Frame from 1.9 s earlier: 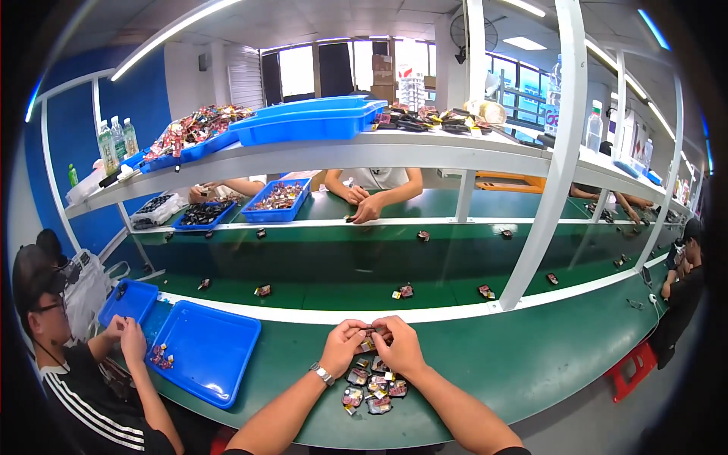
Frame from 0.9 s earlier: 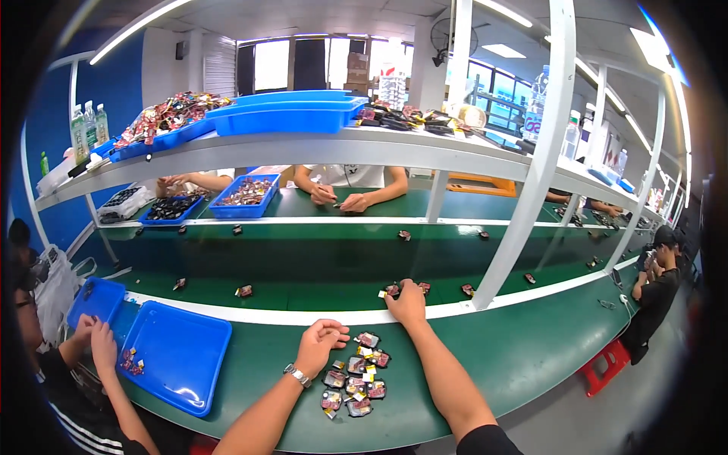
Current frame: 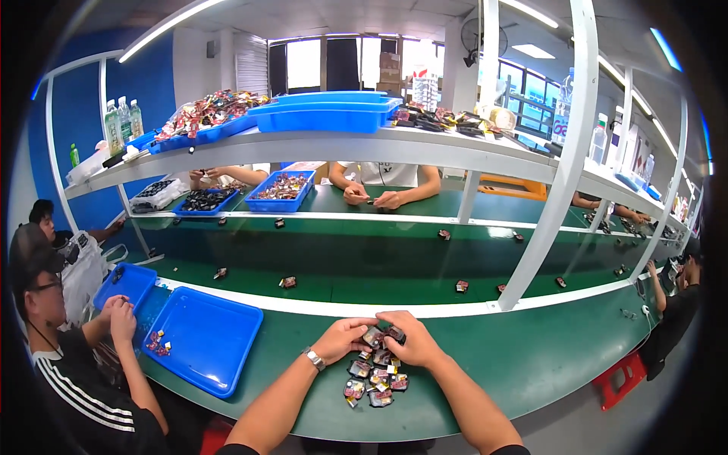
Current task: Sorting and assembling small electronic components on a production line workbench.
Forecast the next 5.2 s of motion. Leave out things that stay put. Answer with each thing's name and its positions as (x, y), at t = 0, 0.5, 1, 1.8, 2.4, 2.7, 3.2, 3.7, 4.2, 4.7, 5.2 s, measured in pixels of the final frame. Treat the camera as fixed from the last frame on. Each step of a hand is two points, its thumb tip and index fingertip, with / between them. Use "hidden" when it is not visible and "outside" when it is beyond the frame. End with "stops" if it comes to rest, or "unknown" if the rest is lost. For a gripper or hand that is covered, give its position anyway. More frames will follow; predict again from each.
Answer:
small black electronic module: (390, 332) (377, 331) (379, 332) (379, 327) (377, 327) (378, 327) (379, 326) (379, 324) (375, 327) (376, 327) (378, 319)
left hand: (366, 327)/(377, 322) (367, 334)/(374, 319) (368, 334)/(374, 324) (362, 328)/(370, 320) (363, 330)/(367, 321) (363, 330)/(370, 322) (359, 330)/(363, 321) (359, 329)/(363, 321) (363, 327)/(369, 318) (366, 326)/(371, 320) (361, 321)/(363, 316)
right hand: (385, 342)/(380, 315) (380, 340)/(378, 333) (376, 344)/(375, 338) (374, 337)/(371, 330) (370, 337)/(367, 329) (369, 338)/(366, 331) (369, 338)/(367, 330) (369, 338)/(367, 328) (374, 331)/(375, 324) (374, 330)/(376, 324) (386, 313)/(387, 305)

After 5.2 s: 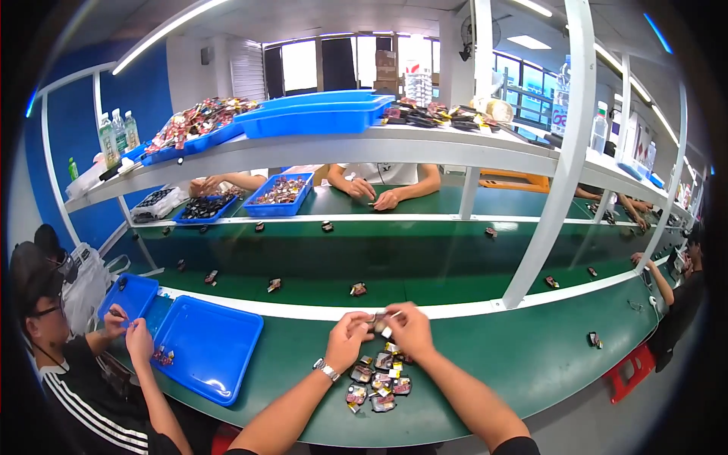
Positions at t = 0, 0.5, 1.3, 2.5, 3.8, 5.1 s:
small black electronic module: (382, 323) (516, 280) stops
small black electronic module: (358, 289) (364, 289) (372, 331) (381, 336) stops
left hand: (366, 324)/(369, 319) (352, 315)/(356, 311) (366, 326)/(376, 319) (372, 336)/(379, 325) (367, 332)/(373, 323) (368, 329)/(373, 322)
right hand: (392, 315)/(393, 307) (373, 296)/(385, 278) (387, 340)/(378, 325) (382, 341)/(381, 338) (376, 339)/(372, 332) (376, 332)/(377, 326)

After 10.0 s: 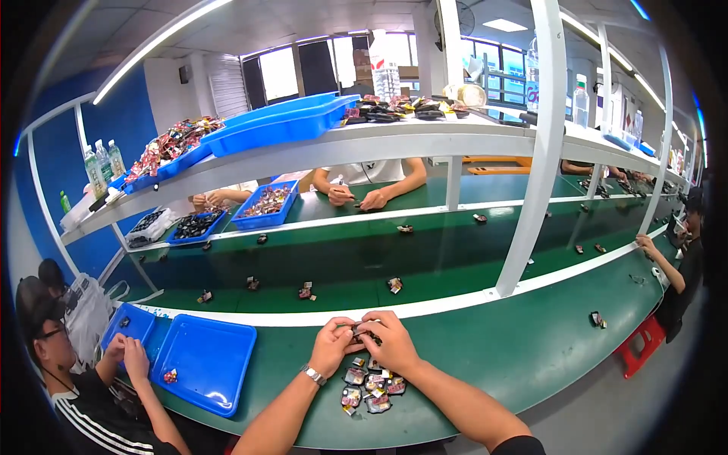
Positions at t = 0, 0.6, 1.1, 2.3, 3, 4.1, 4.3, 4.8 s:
small black electronic module: (359, 331) (357, 333) (360, 332) (421, 312) (482, 295) stops
small black electronic module: (395, 284) (395, 284) (395, 284) (395, 284) (392, 289) (385, 332) (393, 332) (376, 328)
left hand: (350, 332)/(351, 323) (351, 332)/(352, 323) (352, 333)/(355, 324) (352, 331)/(355, 320) (354, 328)/(358, 322) (349, 340)/(351, 322) (347, 340)/(347, 322) (361, 344)/(364, 324)
right hand: (365, 336)/(362, 329) (365, 339)/(363, 331) (367, 336)/(367, 331) (420, 305)/(422, 303) (410, 292)/(419, 273) (363, 341)/(360, 333) (359, 339)/(359, 333) (372, 341)/(370, 335)

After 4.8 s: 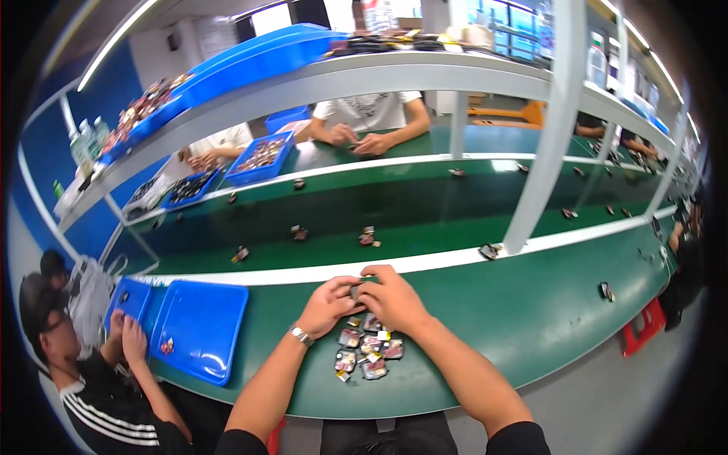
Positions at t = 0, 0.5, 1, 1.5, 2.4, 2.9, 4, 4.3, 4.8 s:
small black electronic module: (357, 292) (324, 297) (333, 300) (340, 292) (346, 291) (348, 288) (346, 291) stops
left hand: (353, 302)/(356, 281) (352, 294)/(357, 281) (351, 295)/(354, 292) (349, 294)/(353, 285) (345, 293)/(349, 285) (345, 292)/(348, 285) stops

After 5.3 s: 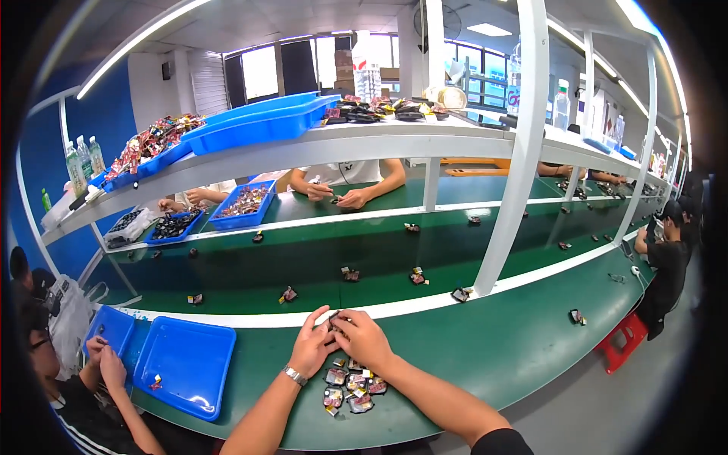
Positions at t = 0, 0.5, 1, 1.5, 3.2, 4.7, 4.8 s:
small black electronic module: (334, 324) (378, 292) stops
small black electronic module: (417, 276) (437, 277) (447, 278) (326, 346) (339, 338) stops
left hand: (325, 326)/(327, 309) (324, 327)/(330, 315) (332, 326)/(338, 315) (329, 329)/(345, 331) (338, 336)/(345, 325) stops
right hand: (338, 334)/(338, 322) (404, 276)/(420, 263) (442, 279)/(454, 271) (352, 349)/(340, 325) (351, 338)/(349, 333) stops

